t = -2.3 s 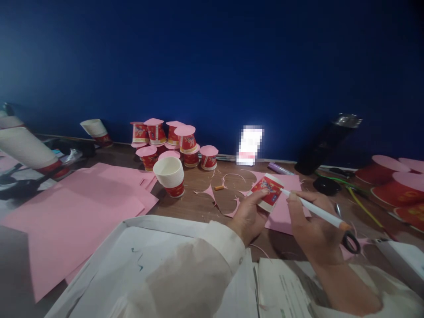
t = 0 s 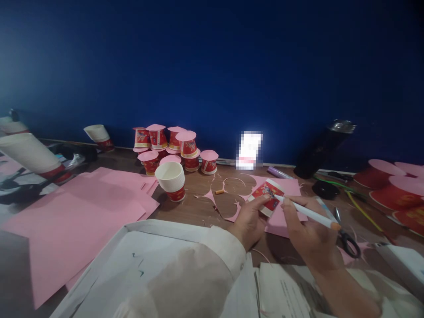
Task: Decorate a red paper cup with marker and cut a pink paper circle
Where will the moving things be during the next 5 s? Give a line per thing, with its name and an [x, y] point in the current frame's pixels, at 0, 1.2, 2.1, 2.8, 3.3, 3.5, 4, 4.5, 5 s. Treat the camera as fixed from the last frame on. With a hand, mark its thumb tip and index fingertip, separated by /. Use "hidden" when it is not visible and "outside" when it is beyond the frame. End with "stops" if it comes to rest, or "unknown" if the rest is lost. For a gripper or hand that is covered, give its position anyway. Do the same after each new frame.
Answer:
red patterned paper cup: [268, 197] [275, 200] [286, 199] [287, 198] [286, 193] [289, 194] [287, 195] [288, 193] [287, 185]
white marker with orange end: [307, 212] [308, 205] hidden hidden hidden hidden [311, 203] stops
left hand: [273, 195]/[271, 192] [272, 195]/[273, 192] [298, 213]/[296, 201] [300, 220]/[301, 208] [294, 220]/[297, 201] [296, 220]/[302, 205] [295, 219]/[300, 205] [297, 213]/[306, 212] [292, 202]/[298, 206]
right hand: [287, 200]/[286, 202] [295, 190]/[290, 186] [295, 191]/[289, 191] [304, 190]/[290, 193] unknown

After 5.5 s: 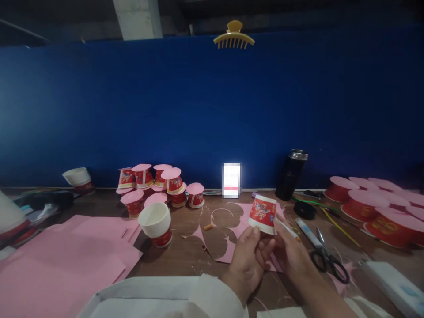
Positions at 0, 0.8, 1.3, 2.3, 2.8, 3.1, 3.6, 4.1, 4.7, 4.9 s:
red patterned paper cup: [263, 215] [260, 211] [267, 214] [254, 211] [258, 211] [258, 212] [257, 212] [260, 213] [256, 211] [256, 213]
white marker with orange end: [288, 230] [291, 231] [290, 232] [299, 241] [282, 243] [284, 245] [284, 244] [286, 243] stops
left hand: [259, 225]/[264, 223] [261, 225]/[263, 222] [269, 232]/[271, 227] [260, 225]/[261, 225] [265, 232]/[272, 235] [265, 233]/[271, 243] [264, 234]/[272, 240] [265, 234]/[272, 242] [264, 232]/[270, 236] [264, 231]/[270, 231]
right hand: [270, 221]/[265, 208] [271, 219]/[273, 211] [271, 222]/[273, 213] [279, 231]/[273, 218] [266, 235]/[262, 228] stops

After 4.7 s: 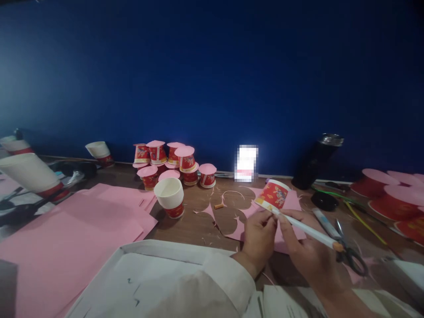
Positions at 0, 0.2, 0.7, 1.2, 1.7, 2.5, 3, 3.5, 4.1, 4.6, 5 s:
white marker with orange end: [305, 229] [307, 229] [305, 228] [305, 227] [307, 226] [304, 224] [308, 224] [308, 222] [311, 221] stops
left hand: [280, 216]/[286, 221] [280, 216]/[287, 217] [279, 215]/[285, 218] [277, 213]/[282, 216] [278, 211]/[281, 215] [275, 209]/[275, 212] stops

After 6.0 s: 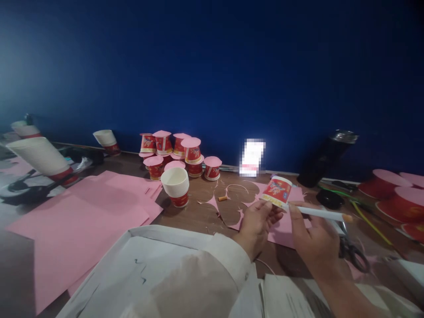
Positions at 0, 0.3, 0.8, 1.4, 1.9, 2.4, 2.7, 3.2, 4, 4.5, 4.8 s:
red patterned paper cup: [277, 193] [277, 192] [276, 188] [288, 191] [283, 191] [282, 191] [286, 192] [301, 197] [311, 203] [303, 196] [291, 191]
white marker with orange end: [319, 213] [321, 215] [317, 218] [321, 218] [321, 217] [319, 217] [321, 217] [325, 218] [328, 220] [322, 218] [319, 217]
left hand: [277, 200]/[276, 202] [275, 199]/[273, 201] [277, 199]/[275, 200] [286, 204]/[287, 205] [283, 204]/[283, 204] [283, 203]/[283, 205] [289, 205]/[288, 209] [299, 218]/[303, 224] [305, 228]/[315, 239] [298, 220]/[306, 228] [294, 208]/[296, 216]

